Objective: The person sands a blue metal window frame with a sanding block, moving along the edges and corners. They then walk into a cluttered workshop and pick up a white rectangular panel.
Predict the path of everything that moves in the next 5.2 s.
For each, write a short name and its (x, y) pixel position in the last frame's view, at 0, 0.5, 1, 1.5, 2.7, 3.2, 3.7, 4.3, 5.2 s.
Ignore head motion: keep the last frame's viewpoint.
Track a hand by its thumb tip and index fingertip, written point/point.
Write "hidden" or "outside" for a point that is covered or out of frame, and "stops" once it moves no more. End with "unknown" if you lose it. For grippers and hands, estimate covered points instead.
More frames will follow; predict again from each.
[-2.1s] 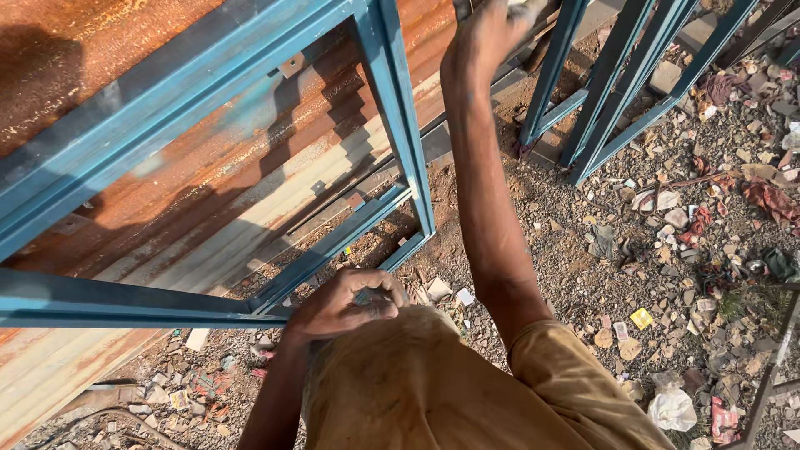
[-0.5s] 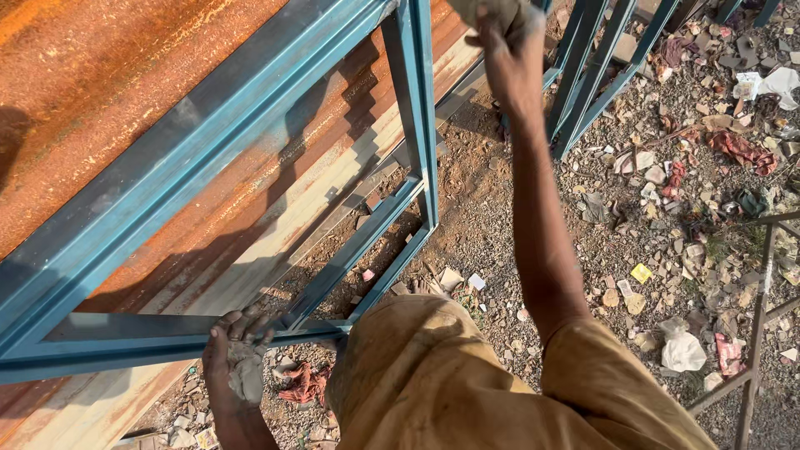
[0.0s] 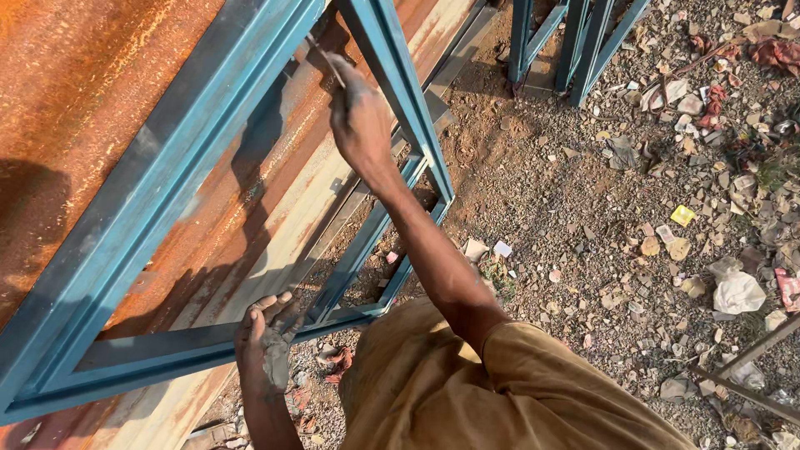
flat rectangular putty scraper: (328, 63) (368, 24) (344, 32) (364, 22) (358, 29) (391, 61) (375, 56) (388, 28) (251, 361)
lump of grey putty: (276, 359) (276, 357) (273, 355) (281, 345) (293, 350) (326, 356) (352, 356) (348, 336) (207, 410)
left hand: (252, 313)/(270, 301) (255, 308)/(271, 298) (253, 310)/(268, 299) (264, 296)/(279, 287) (275, 302)/(289, 292) (301, 310)/(313, 301) (323, 310)/(333, 301) (289, 316)/(309, 289) outside/(128, 394)
right hand: (350, 80)/(342, 43) (370, 40)/outside (347, 68)/(339, 11) (369, 51)/(360, 10) (364, 60)/(363, 55) (394, 59)/(393, 65) (380, 53)/(370, 52) (395, 58)/(377, 59) (275, 377)/(243, 370)

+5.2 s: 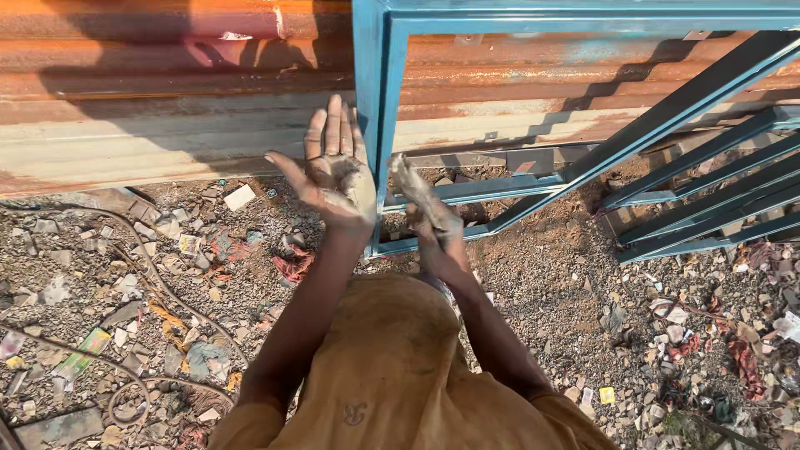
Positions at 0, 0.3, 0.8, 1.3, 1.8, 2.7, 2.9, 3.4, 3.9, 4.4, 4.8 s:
flat rectangular putty scraper: (415, 190) (368, 199) (421, 42) (421, 50) (421, 56) (432, 102) (417, 69) (404, 43) (449, 67) (454, 98) (411, 56)
lump of grey putty: (356, 188) (310, 184) (311, 178) (257, 212) (263, 223) (258, 229) (265, 231) (269, 225) (271, 221) (261, 226) (246, 234)
left hand: (276, 161)/(328, 112) (223, 144)/(292, 87) (272, 110)/(307, 108) (224, 156)/(254, 155) (263, 168)/(281, 168) (263, 178)/(280, 178) (275, 177)/(291, 178) (276, 176)/(291, 178) (280, 171)/(296, 170) (265, 174)/(282, 174) (250, 183)/(266, 181)
right hand: (416, 219)/(403, 190) (383, 213)/(354, 178) (438, 86)/(413, 44) (489, 39)/outside (412, 78)/(398, 45) (425, 110)/(404, 87) (416, 96)/(387, 77) (425, 88)/(391, 64) (436, 97)/(416, 68) (447, 114)/(442, 87) (396, 78)/(391, 46)

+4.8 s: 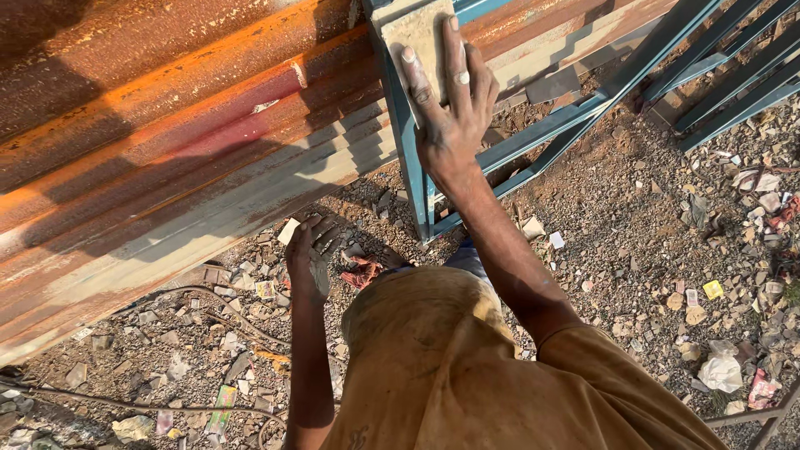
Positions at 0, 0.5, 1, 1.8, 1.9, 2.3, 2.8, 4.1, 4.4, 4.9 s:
flat rectangular putty scraper: (422, 53) (415, 45) (422, 49) (557, 35) (574, 17) (300, 241) (354, 63) (459, 67) (448, 70) (483, 48)
lump of grey putty: (320, 275) (323, 270) (330, 261) (333, 254) (333, 253) (281, 219) (301, 195) hidden hidden hidden
left hand: (305, 228)/(317, 220) (313, 221)/(324, 214) (323, 213)/(336, 207) (325, 208)/(337, 202) (318, 204)/(333, 199) (199, 190)/(259, 139) (198, 158)/(252, 103) (365, 156)/(353, 130) (409, 148)/(375, 104) (408, 145)/(376, 127)
right hand: (412, 80)/(401, 53) (428, 85)/(405, 63) (402, 87)/(397, 61) (557, 43)/(552, 44) outside/(547, 17) (330, 247)/(326, 230) (386, 122)/(384, 98) (469, 103)/(445, 70) (450, 102)/(422, 75) (477, 73)/(447, 56)

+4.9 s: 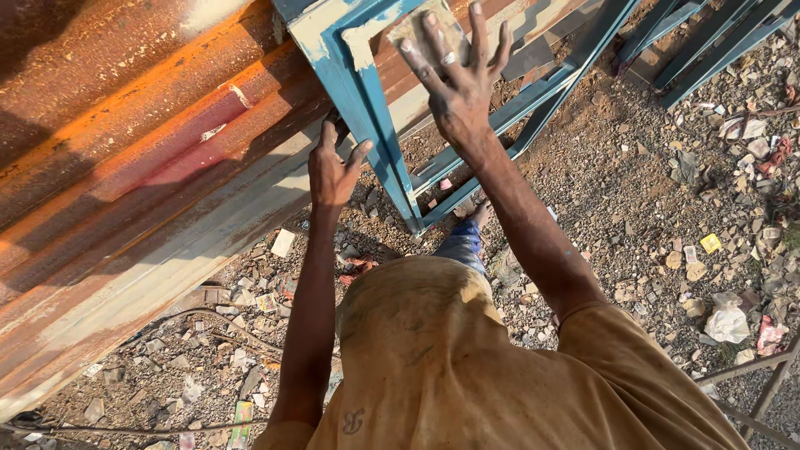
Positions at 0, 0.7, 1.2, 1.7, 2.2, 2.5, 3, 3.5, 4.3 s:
flat rectangular putty scraper: (429, 37) (417, 50) (420, 88) (381, 113) (467, 33) (378, 116) (398, 92) (398, 46) (356, 239)
lump of grey putty: hidden hidden hidden (318, 200) (286, 202) (304, 218) (280, 228) (281, 257) (321, 265)
left hand: (373, 145)/(340, 130) (374, 142)/(327, 115) (373, 142)/(329, 114) (256, 157)/(285, 125) (200, 174)/(236, 122) (220, 185)/(264, 131) (191, 201)/(221, 147) (209, 235)/(233, 199) (251, 246)/(285, 187)
right hand: (428, 64)/(392, 51) (417, 82)/(385, 76) (434, 115)/(414, 92) (376, 137)/(367, 104) (468, 40)/(459, 45) (389, 130)/(387, 117) (395, 128)/(380, 112) (443, 65)/(426, 51) (382, 262)/(354, 220)

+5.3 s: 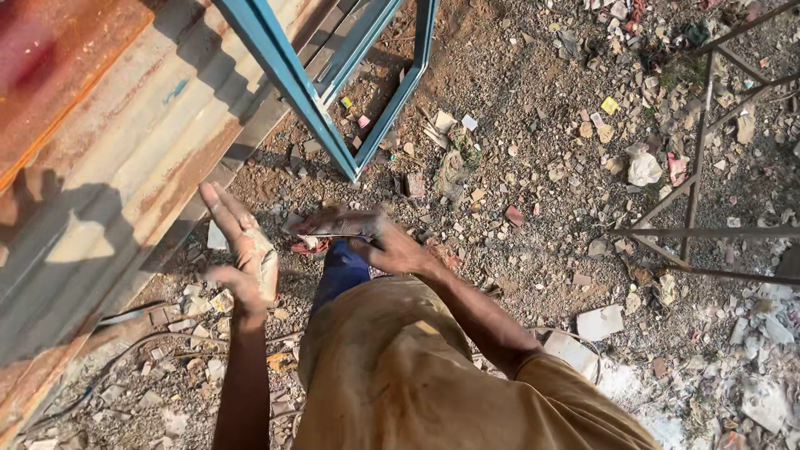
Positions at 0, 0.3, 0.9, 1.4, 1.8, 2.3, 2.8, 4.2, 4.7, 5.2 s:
flat rectangular putty scraper: (328, 233) (312, 330) outside outside outside outside outside outside outside outside
lump of grey putty: (266, 273) hidden hidden hidden hidden hidden outside hidden hidden outside
left hand: (207, 280)/(205, 189) (226, 349)/(242, 266) outside outside outside outside unknown
right hand: (352, 254)/(321, 235) (336, 328)/(303, 320) outside outside outside outside outside outside outside outside

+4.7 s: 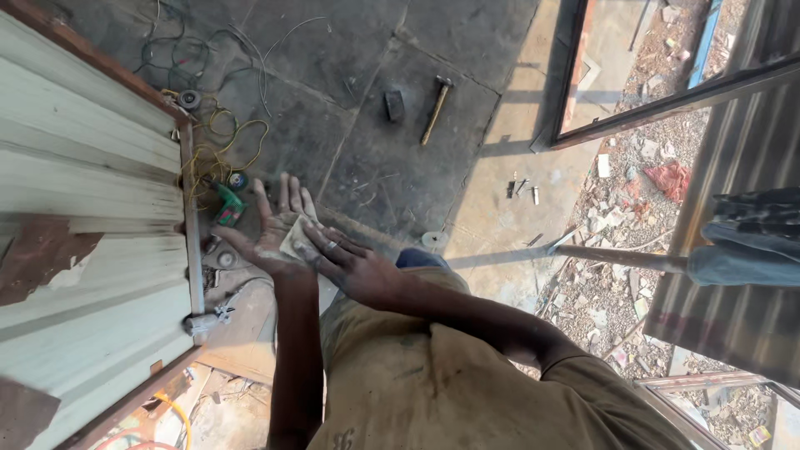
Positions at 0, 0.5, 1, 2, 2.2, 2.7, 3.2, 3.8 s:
flat rectangular putty scraper: (304, 240) (306, 192) outside outside outside outside outside outside
lump of grey putty: hidden (232, 162) outside outside outside hidden hidden hidden
left hand: (214, 240)/(256, 180) (128, 140)/(176, 73) outside outside outside outside outside outside
right hand: (327, 273)/(300, 249) (317, 206)/(295, 177) outside outside outside outside outside outside

